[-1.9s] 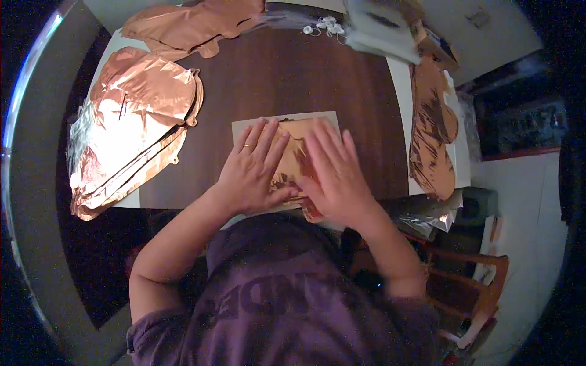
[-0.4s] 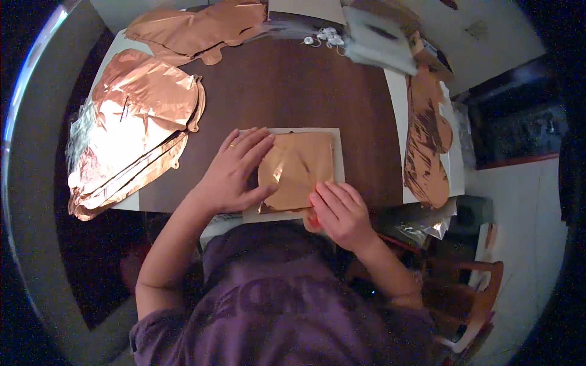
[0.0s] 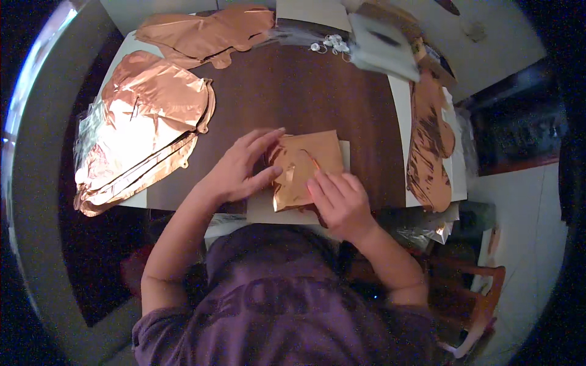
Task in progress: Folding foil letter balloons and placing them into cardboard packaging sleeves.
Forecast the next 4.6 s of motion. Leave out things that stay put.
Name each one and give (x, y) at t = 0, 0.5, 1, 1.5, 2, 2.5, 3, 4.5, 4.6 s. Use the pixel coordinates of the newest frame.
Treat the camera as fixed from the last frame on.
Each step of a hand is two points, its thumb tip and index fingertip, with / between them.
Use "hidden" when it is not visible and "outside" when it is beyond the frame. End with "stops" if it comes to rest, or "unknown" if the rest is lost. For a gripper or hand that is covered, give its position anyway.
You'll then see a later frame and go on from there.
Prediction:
folded copper foil balloon: (307, 169) (347, 86) (306, 149) (306, 158) (311, 185) (303, 198) (308, 207) (305, 175) (307, 174)
cardboard backing card with hang slot: (299, 182) (299, 187) (299, 194) (298, 207) (302, 224) (297, 230) (298, 240) (303, 187) (305, 187)
left hand: (277, 170)/(278, 130) (259, 190)/(261, 156) (275, 203)/(278, 178) (271, 218)/(272, 192) (258, 203)/(231, 155) (278, 204)/(260, 151) (266, 216)/(264, 173) (269, 152)/(258, 143) (272, 151)/(262, 136)
right hand: (319, 197)/(312, 181) (374, 139)/(379, 114) (310, 211)/(311, 189) (343, 218)/(348, 224) (338, 229)/(331, 220) (341, 235)/(334, 222) (348, 213)/(353, 189) (335, 151)/(337, 151) (336, 149)/(338, 149)

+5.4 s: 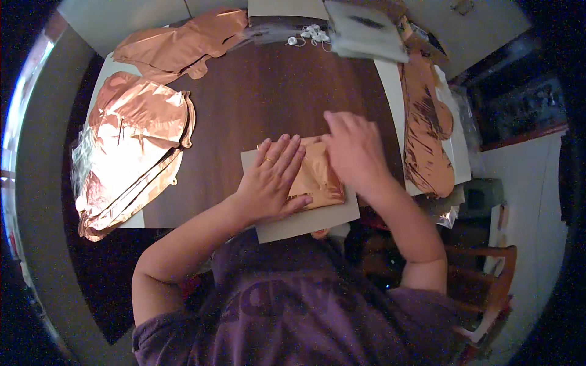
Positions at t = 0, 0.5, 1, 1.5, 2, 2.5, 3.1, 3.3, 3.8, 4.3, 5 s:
folded copper foil balloon: (309, 173) (297, 179) (296, 179) (294, 176) (301, 173) (301, 173) (304, 176) (296, 160) (297, 166) (300, 175) (300, 177)
cardboard backing card with hang slot: (300, 188) (300, 189) (300, 189) (300, 189) (300, 189) (300, 189) (388, 114) (333, 118) (298, 137) (296, 173) (294, 177)
left hand: (309, 197)/(298, 148) (287, 194)/(280, 149) (287, 206)/(283, 154) (280, 218)/(286, 195) (283, 211)/(292, 169) (273, 194)/(287, 169) (271, 188)/(286, 168) (271, 190)/(283, 170) (273, 192)/(284, 174) (273, 195)/(288, 175) (277, 209)/(278, 172)
right hand: (324, 143)/(328, 121) (304, 173)/(311, 135) unknown

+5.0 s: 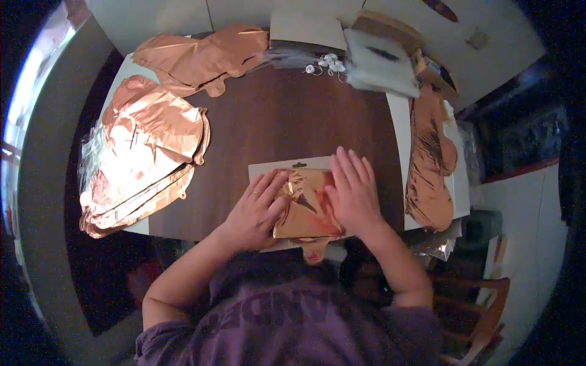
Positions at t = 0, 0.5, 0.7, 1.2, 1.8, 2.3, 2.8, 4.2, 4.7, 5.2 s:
small white ribbon coil: (309, 69) (309, 69) (309, 69) (315, 68) (364, 179) (356, 207) hidden hidden hidden hidden
left hand: (281, 230)/(286, 196) (279, 229)/(287, 207) (278, 228)/(282, 211) (281, 227)/(287, 208) (279, 226)/(285, 206) (286, 184)/(290, 175) (290, 182)/(294, 174) (310, 226)/(301, 169) unknown
right hand: (324, 190)/(330, 161) (313, 202)/(315, 165) (311, 204)/(309, 169) (319, 71)/(324, 74) (366, 180)/(368, 175) (358, 209)/(360, 200) (324, 256)/(324, 224) (313, 192)/(325, 159) unknown

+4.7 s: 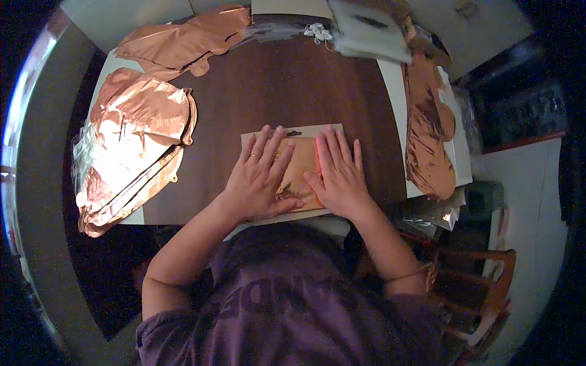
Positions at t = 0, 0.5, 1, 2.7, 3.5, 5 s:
folded copper foil balloon: (298, 172) (299, 173) (300, 174) (305, 178) (307, 182) (302, 187)

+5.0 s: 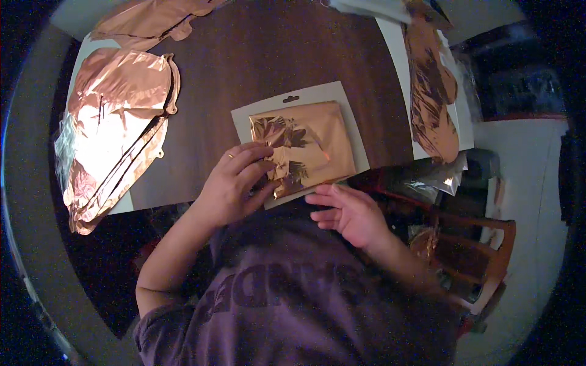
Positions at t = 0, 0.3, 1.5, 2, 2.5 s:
folded copper foil balloon: (303, 149) (304, 148) (300, 138) stops
left hand: (272, 183)/(271, 164) (272, 182)/(271, 163) (249, 128)/(249, 105) (244, 136)/(254, 110) (240, 133)/(245, 110)
right hand: (336, 186)/(316, 187) (332, 178)/(316, 181) (311, 165)/(301, 170) (311, 164)/(301, 169) (312, 159)/(303, 169)

